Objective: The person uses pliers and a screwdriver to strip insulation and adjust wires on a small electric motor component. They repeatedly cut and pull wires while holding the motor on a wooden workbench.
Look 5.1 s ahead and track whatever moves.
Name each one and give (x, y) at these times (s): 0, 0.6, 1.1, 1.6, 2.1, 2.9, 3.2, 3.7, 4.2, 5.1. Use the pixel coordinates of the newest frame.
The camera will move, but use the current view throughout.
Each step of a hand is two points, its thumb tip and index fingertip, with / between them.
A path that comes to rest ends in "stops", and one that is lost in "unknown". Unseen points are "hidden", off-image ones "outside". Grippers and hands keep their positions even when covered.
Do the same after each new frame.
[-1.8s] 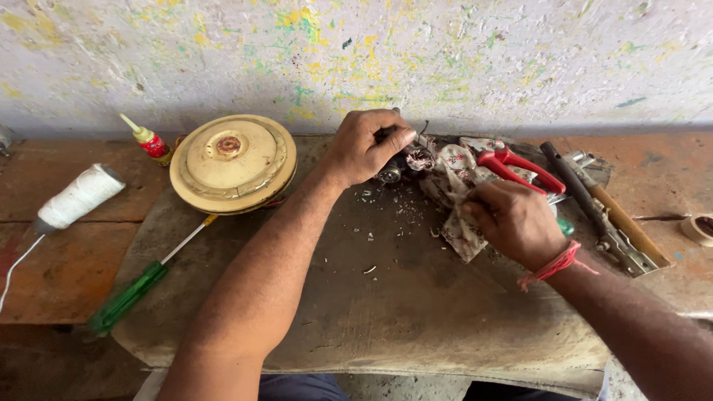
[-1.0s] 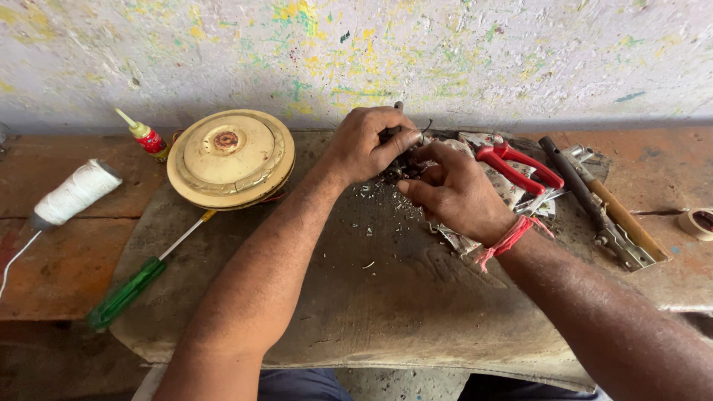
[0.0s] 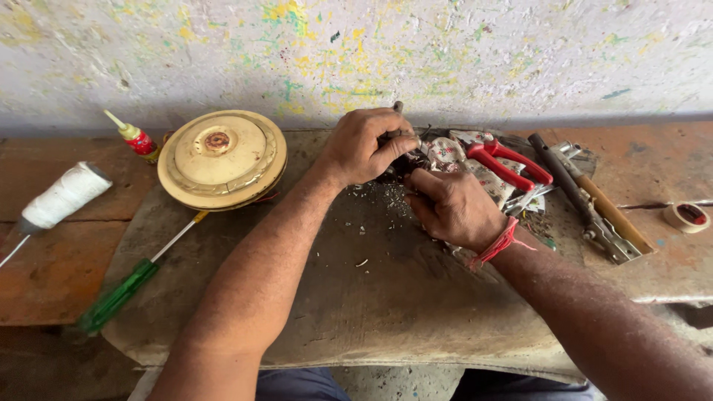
red-handled pliers: (504, 160) (493, 156) (578, 64) (553, 106) (499, 169) (479, 197) (483, 194) (488, 194) (490, 189) (473, 197)
left hand: (417, 142)/(408, 138) (410, 130)/(403, 129) (407, 127)/(400, 126) (407, 129)/(400, 131) (412, 136)/(401, 127) (417, 147)/(401, 142) (415, 149)/(399, 144) (416, 154)/(399, 147) (421, 163)/(405, 151) (419, 146)/(398, 143)
right hand: (409, 200)/(414, 187) (502, 173)/(506, 161) (583, 102)/(593, 100) (547, 132)/(548, 134) (493, 201)/(503, 196) (492, 225)/(476, 221) (499, 217)/(487, 218) (500, 210)/(472, 205) (506, 198)/(478, 201) (464, 220)/(470, 211)

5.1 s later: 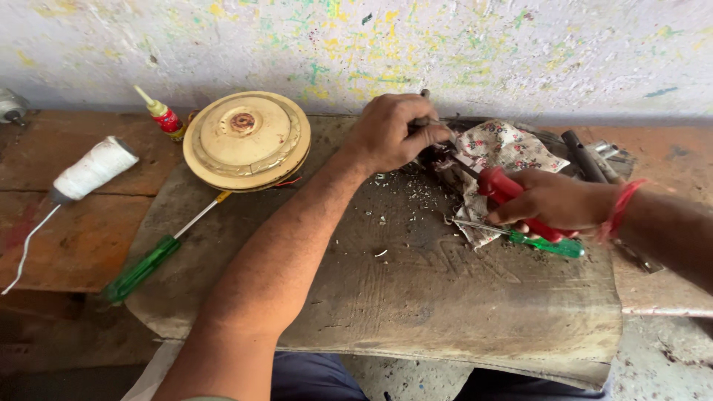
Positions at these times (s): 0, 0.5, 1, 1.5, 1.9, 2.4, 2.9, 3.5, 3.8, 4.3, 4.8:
red-handled pliers: (504, 192) (499, 173) (496, 164) (493, 164) (496, 169) (493, 174) (510, 186) (507, 177) (510, 193) stops
left hand: (451, 136)/(429, 133) (450, 124)/(423, 130) (449, 110)/(425, 120) (451, 110)/(424, 121) (448, 116)/(423, 119) (445, 118)/(415, 123) (448, 132)/(421, 130) (454, 146)/(425, 136) stops
right hand: (491, 215)/(497, 207) (498, 198)/(507, 175) (505, 187)/(511, 153) (498, 184)/(505, 151) (490, 183)/(517, 156) (489, 204)/(488, 182) (529, 214)/(494, 199) (499, 202)/(512, 195) (503, 207)/(510, 221) (521, 214)/(496, 208) (531, 208)/(501, 203)

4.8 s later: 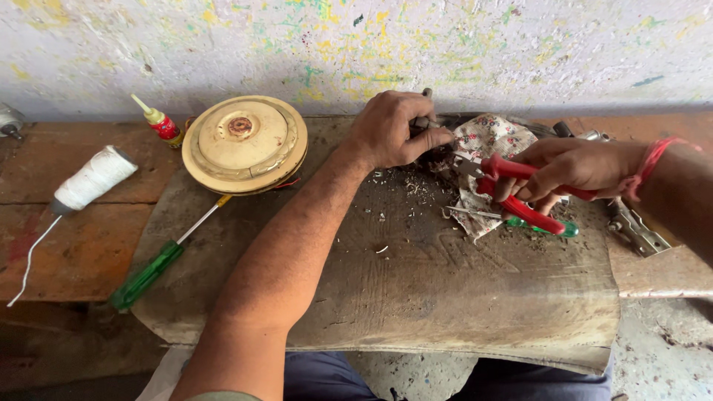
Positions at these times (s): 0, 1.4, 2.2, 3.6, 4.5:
red-handled pliers: (507, 183) (500, 187) (520, 177) (499, 159) (502, 172)
left hand: (451, 140)/(424, 135) (450, 140)/(422, 134) (458, 148)/(428, 134) (452, 110)/(420, 118) (454, 122)/(425, 123)
right hand: (529, 200)/(499, 196) (507, 208)/(510, 216) (526, 184)/(512, 183) (511, 179)/(515, 161) (503, 192)/(525, 166)

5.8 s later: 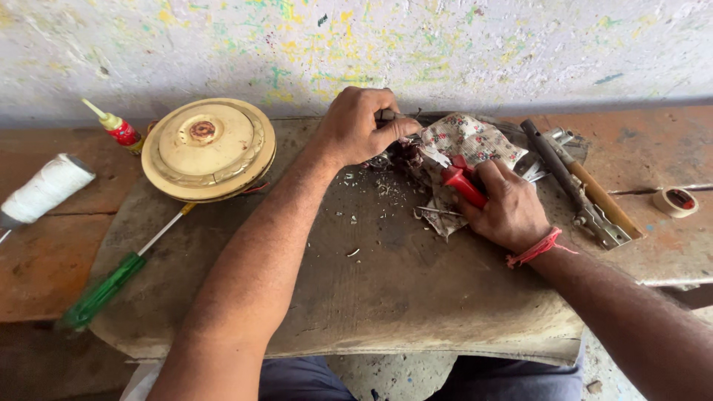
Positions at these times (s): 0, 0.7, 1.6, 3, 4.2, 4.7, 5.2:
red-handled pliers: (459, 179) (464, 181) (464, 181) (480, 188) (486, 187) (491, 181) (489, 178)
left hand: (420, 129)/(393, 129) (422, 131)/(396, 130) (422, 131)/(398, 128) (424, 142)/(397, 133) stops
right hand: (462, 198)/(480, 179) (460, 199)/(480, 182) (460, 197)/(481, 184) (477, 196)/(481, 218) (511, 207)/(473, 197) (513, 203)/(476, 195) (515, 194)/(478, 187)

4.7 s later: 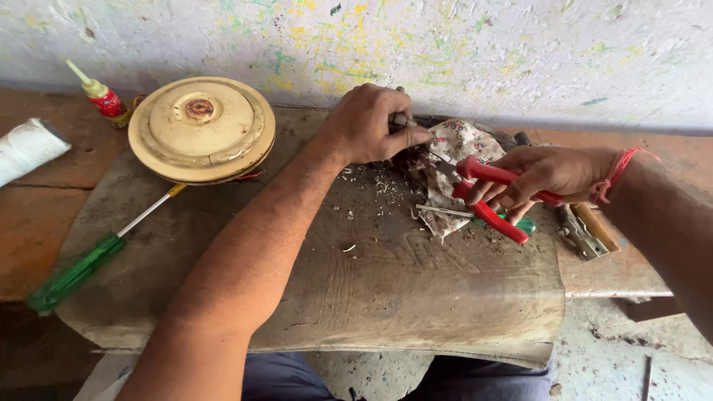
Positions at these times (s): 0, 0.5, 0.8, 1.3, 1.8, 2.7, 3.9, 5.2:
red-handled pliers: (485, 186) (482, 182) (486, 177) (479, 186) (475, 177) (460, 177) (460, 178) (466, 177)
motor stator with copper windings and shaft: (405, 137) (403, 136) (409, 137) (407, 140) (406, 137) (390, 143) (394, 138) (394, 137)
left hand: (428, 143)/(402, 130) (424, 140)/(397, 127) (428, 140)/(397, 130) (431, 145)/(402, 130) (431, 131)/(395, 129) (426, 122)/(392, 121) (426, 124)/(394, 122) (380, 105)/(360, 127)
right hand: (507, 208)/(468, 199) (507, 199)/(470, 191) (495, 193)/(464, 181) (472, 193)/(469, 185) (471, 200)/(480, 207) (466, 202)/(471, 195) (465, 203)/(474, 189) (467, 199)/(479, 185)

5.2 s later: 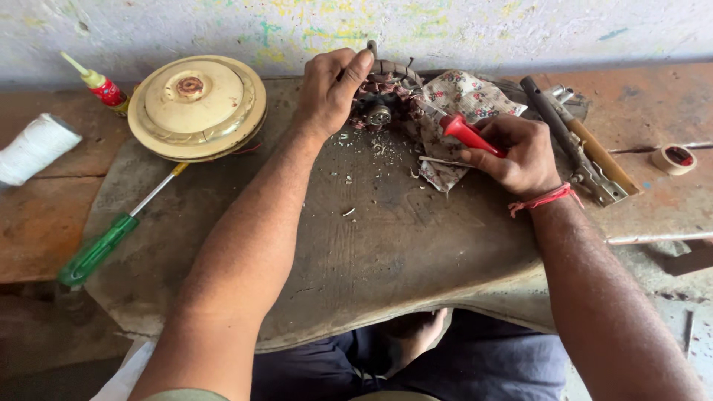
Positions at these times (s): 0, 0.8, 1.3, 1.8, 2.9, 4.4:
motor stator with copper windings and shaft: (384, 96) (379, 99) (378, 100) (377, 98) (386, 106) (379, 126)
left hand: (364, 61)/(349, 89) (371, 72)/(358, 92) (368, 69)/(354, 91) (392, 80)/(378, 72) (412, 106)/(388, 86) (377, 91)/(374, 77)
right hand: (466, 157)/(479, 141) (464, 157)/(476, 141) (460, 156)/(474, 142) (458, 156)/(473, 141) (462, 164)/(474, 148) (473, 139)/(487, 122)

